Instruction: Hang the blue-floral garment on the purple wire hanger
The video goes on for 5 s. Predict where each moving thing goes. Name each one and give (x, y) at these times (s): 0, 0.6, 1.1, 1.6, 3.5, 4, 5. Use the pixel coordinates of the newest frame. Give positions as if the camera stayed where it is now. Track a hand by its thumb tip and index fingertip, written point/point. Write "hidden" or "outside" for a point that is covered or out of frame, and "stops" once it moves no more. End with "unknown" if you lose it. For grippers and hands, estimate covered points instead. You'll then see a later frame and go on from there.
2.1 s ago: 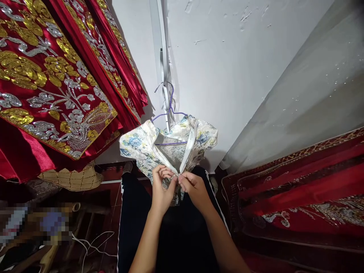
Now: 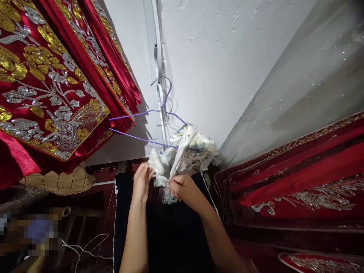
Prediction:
blue-floral white garment: (182, 158) (172, 205) (156, 169) (156, 164) (168, 168) (134, 212) (162, 146)
purple wire hanger: (162, 119) (162, 119) (162, 119) (171, 119) (157, 105) (129, 172) hidden
left hand: (148, 163)/(148, 166) (161, 171)/(170, 163) (139, 174)/(131, 178) (131, 144)/(133, 144) (146, 143)/(154, 130) (127, 202)/(123, 212) (164, 160)/(165, 152)
right hand: (169, 182)/(173, 195) (176, 182)/(165, 192) (177, 139)/(172, 130) (186, 147)/(186, 152) (218, 180)/(209, 178) (186, 153)/(185, 135) unknown

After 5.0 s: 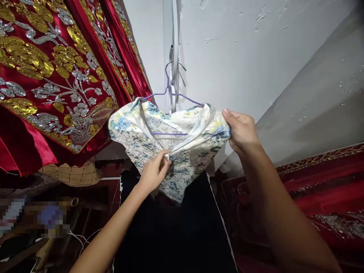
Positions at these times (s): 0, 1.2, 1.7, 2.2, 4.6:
blue-floral white garment: (171, 148) (176, 153) (176, 152) (180, 157) (182, 187)
left hand: (172, 162)/(173, 154) (179, 178)/(176, 169) (177, 162)/(163, 156) (185, 134)/(169, 130) (210, 218)/(207, 216)

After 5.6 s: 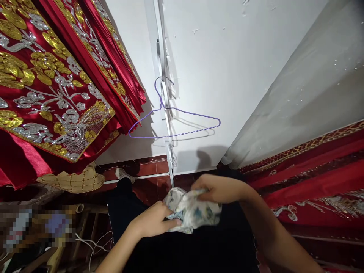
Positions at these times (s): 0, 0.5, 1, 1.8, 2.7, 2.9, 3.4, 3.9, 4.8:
blue-floral white garment: (191, 210) (172, 177) (168, 163) (182, 160) (176, 158) (185, 147) (172, 212) (158, 165) (162, 154)
purple wire hanger: (168, 118) (168, 118) (168, 118) (169, 115) (162, 113) (154, 105) (146, 175) (182, 116) (168, 112)
left hand: (181, 221)/(168, 226) (156, 199)/(153, 199) (130, 159)/(134, 158) (137, 136)/(142, 129) (135, 135)/(137, 135) (139, 129)/(137, 132) (158, 143)/(163, 145) (130, 153)/(141, 148) (153, 174)/(154, 172)
right hand: (198, 201)/(197, 203) (189, 144)/(187, 146) (186, 137)/(183, 136) (215, 134)/(222, 112) unknown

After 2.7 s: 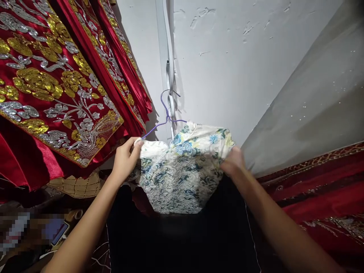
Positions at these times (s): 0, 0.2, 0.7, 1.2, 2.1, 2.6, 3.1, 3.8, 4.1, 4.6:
blue-floral white garment: (181, 167) (190, 157) (177, 223) (163, 173) (166, 162) (164, 165) (181, 159) (180, 160) (171, 162) (174, 164)
purple wire hanger: (169, 123) (162, 117) (153, 183) (188, 127) (176, 123) stops
left hand: (142, 142)/(144, 142) (146, 138)/(144, 140) (165, 152)/(169, 155) (137, 160)/(147, 156) (157, 182)/(158, 180) (153, 185)/(154, 182) (172, 189)/(175, 190) (176, 191)/(175, 203) (178, 183)/(178, 190) (173, 144)/(174, 147)

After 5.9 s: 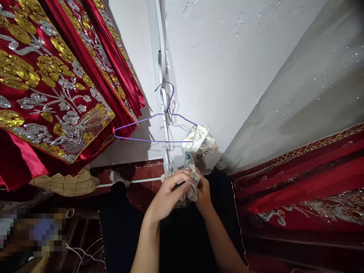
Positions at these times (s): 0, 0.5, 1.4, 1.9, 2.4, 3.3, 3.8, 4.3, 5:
blue-floral white garment: (192, 161) (187, 188) (182, 200) (158, 182) (170, 166) (193, 159) (180, 159) (188, 152) (160, 201)
purple wire hanger: (165, 121) (165, 121) (165, 121) (165, 121) (180, 118) (169, 115) (168, 116) (189, 101) (145, 196)
left hand: (190, 181)/(195, 187) (199, 161)/(203, 157) (174, 198)/(180, 193) (129, 193)/(134, 198) (134, 154)/(136, 157) (137, 128)/(134, 125) (132, 132)/(132, 138) (136, 142)/(139, 133) (140, 207)/(136, 224)

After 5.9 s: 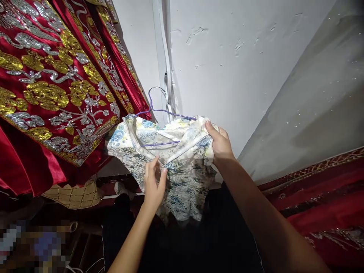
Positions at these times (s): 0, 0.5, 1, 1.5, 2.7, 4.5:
blue-floral white garment: (171, 163) (175, 169) (173, 172) (159, 175) (176, 175) (182, 210)
purple wire hanger: (154, 115) (173, 132) (169, 135) (167, 132) stops
left hand: (166, 169)/(160, 156) (184, 195)/(186, 195) (185, 204)/(189, 206) (184, 207)/(185, 202) (177, 156)/(162, 162) (183, 194)/(188, 195)
right hand: (207, 120)/(200, 124) (232, 140)/(225, 140) (200, 150)/(203, 134) (181, 180)/(172, 172) (181, 155)/(176, 152) (186, 189)/(180, 198)

